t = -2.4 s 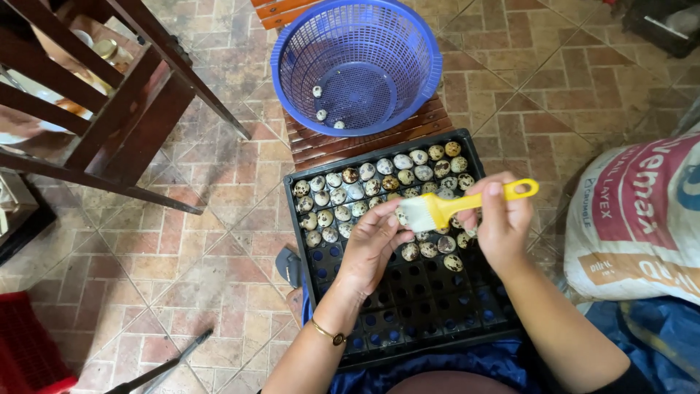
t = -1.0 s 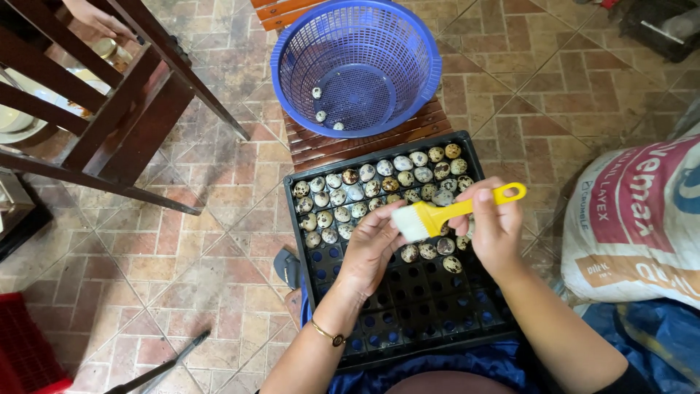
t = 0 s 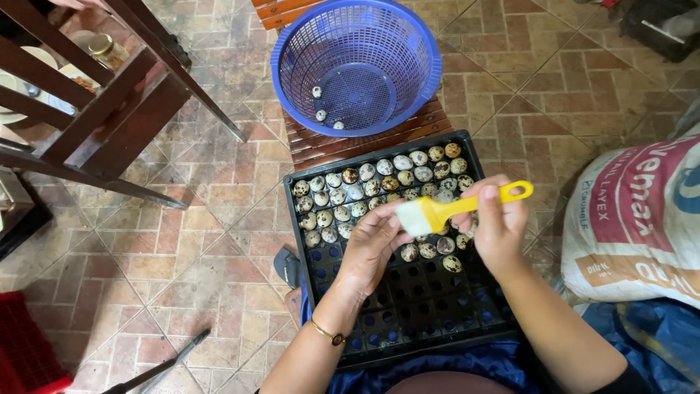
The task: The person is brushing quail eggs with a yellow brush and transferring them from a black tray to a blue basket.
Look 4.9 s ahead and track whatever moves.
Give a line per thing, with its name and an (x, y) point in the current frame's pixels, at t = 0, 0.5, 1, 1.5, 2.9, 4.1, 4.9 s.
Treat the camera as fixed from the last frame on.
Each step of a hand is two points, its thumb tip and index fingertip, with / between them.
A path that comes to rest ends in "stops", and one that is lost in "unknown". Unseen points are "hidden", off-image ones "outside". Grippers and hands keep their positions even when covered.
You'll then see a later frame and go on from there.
right hand: (492, 189)/(466, 199) (494, 189)/(469, 199) (497, 187)/(471, 196) (509, 187)/(481, 196) (497, 186)/(472, 194) stops

